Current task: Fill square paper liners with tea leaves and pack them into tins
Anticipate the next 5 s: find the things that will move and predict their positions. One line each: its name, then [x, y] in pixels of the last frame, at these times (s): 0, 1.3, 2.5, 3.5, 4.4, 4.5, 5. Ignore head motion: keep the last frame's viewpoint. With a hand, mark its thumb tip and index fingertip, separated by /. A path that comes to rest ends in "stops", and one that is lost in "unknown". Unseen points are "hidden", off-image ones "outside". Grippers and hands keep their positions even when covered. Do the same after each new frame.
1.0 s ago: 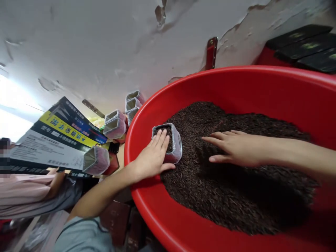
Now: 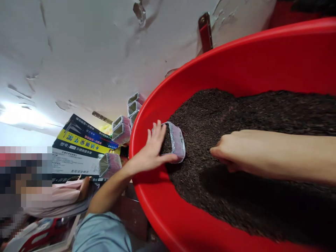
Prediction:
left hand: [175, 154]/[165, 120] [165, 146]/[171, 135] [170, 137]/[170, 124] unknown
right hand: [224, 161]/[231, 165] [217, 171]/[237, 170] [216, 163]/[216, 151] [207, 167]/[196, 140] [197, 151]/[195, 145] [196, 150]/[195, 144] [170, 130]/[175, 125]

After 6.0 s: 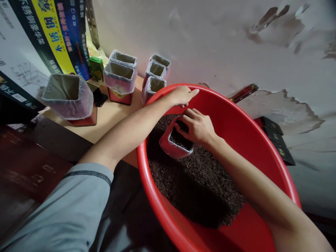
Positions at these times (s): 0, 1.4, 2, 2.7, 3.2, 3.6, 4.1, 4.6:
left hand: [200, 89]/[192, 102] [196, 101]/[189, 106] [195, 100]/[188, 106] [201, 154]/[213, 130] [200, 147]/[205, 125] [198, 153]/[200, 125] [208, 111]/[207, 91] [193, 146]/[188, 112]
right hand: [176, 124]/[179, 123] [174, 124]/[179, 125] [183, 124]/[184, 125] [214, 150]/[213, 139] [207, 163]/[208, 150] [205, 169]/[207, 155] [206, 168]/[200, 169] [206, 167]/[195, 152]

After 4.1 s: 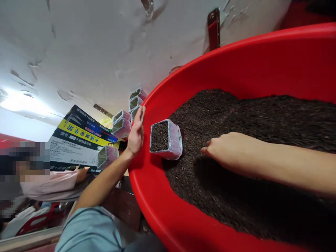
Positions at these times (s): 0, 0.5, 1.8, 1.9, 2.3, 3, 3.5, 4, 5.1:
translucent white liner bag: [166, 139] [166, 139] [167, 137] [165, 135] [157, 125] [154, 128] [163, 123] [169, 132] [157, 130]
left hand: [145, 121]/[143, 104] [175, 144]/[155, 121] [151, 119]/[164, 139] [153, 123]/[160, 134] [121, 118]/[121, 106] [131, 131]/[134, 135] [146, 144]/[152, 126] [157, 133]/[162, 133] [158, 142]/[157, 133]
right hand: [212, 155]/[212, 159] [212, 153]/[195, 143] [175, 121]/[175, 130] [174, 121]/[173, 125] [172, 85]/[174, 67] [167, 115]/[178, 116] [175, 136]/[162, 118] [162, 136]/[156, 126] [156, 129]/[161, 121]

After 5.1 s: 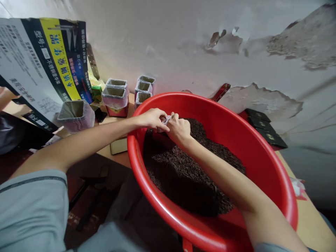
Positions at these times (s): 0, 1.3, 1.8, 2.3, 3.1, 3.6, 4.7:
translucent white liner bag: [165, 122] [167, 130] [169, 125] [174, 126] [180, 127] [168, 129] [167, 132]
left hand: [169, 132]/[168, 124] [175, 124]/[175, 126] [158, 138]/[164, 123] [174, 141]/[167, 128] [185, 116]/[183, 119] [160, 119]/[161, 121] [161, 147]/[172, 131]

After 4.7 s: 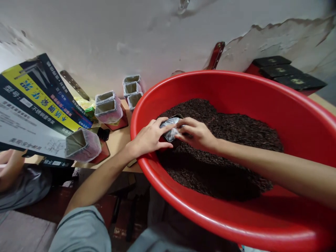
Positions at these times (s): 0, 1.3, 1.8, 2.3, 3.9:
red rectangular tea tin: [169, 136] [172, 135] [169, 135] [169, 135] [179, 133]
black tin lid with gold underside: [132, 162] [132, 162] [132, 162] [135, 152] [182, 127]
left hand: [171, 146]/[176, 126] [172, 145]/[171, 138] [124, 127]/[129, 120] [139, 160]/[131, 143] [181, 136]/[175, 123]
right hand: [178, 135]/[180, 136] [181, 140]/[170, 135] [183, 145]/[166, 132] [178, 150]/[165, 134] [184, 120]/[181, 114]

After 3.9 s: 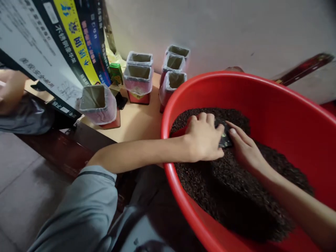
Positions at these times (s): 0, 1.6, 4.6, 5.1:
red rectangular tea tin: [207, 139] [203, 140] hidden outside
black tin lid with gold underside: [223, 136] [228, 140] hidden outside
left hand: [219, 147]/[215, 127] [209, 151]/[217, 117] unknown
right hand: [229, 130]/[223, 119] [220, 139]/[218, 114] unknown

